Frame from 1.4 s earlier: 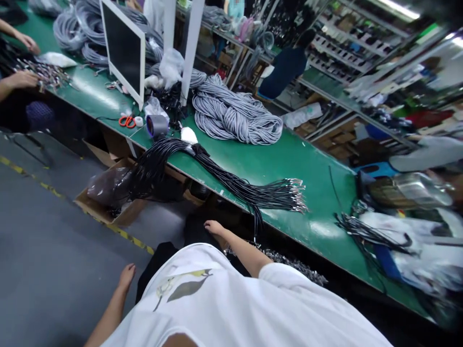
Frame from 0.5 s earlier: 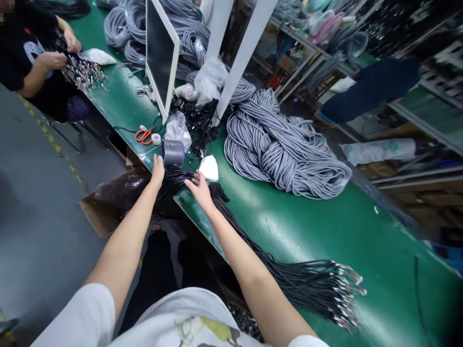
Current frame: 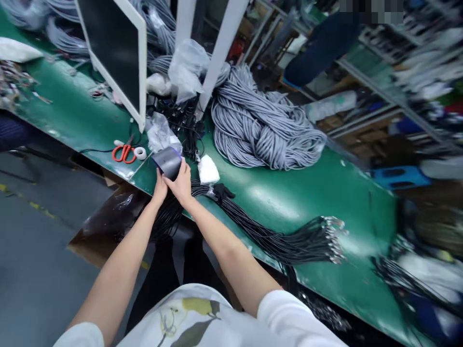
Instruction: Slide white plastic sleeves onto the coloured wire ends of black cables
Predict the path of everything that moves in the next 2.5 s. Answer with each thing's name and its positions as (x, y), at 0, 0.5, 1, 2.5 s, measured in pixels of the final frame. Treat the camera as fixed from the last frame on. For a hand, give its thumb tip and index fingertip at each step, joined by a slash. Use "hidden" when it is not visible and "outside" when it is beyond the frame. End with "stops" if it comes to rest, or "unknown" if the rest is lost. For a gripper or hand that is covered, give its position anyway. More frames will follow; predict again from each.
grey cylindrical cup with purple rim: (168, 162) (226, 131) (217, 134) (129, 184)
right hand: (164, 175)/(184, 158) (218, 148)/(244, 136) (215, 145)/(232, 134) (93, 278)/(93, 259)

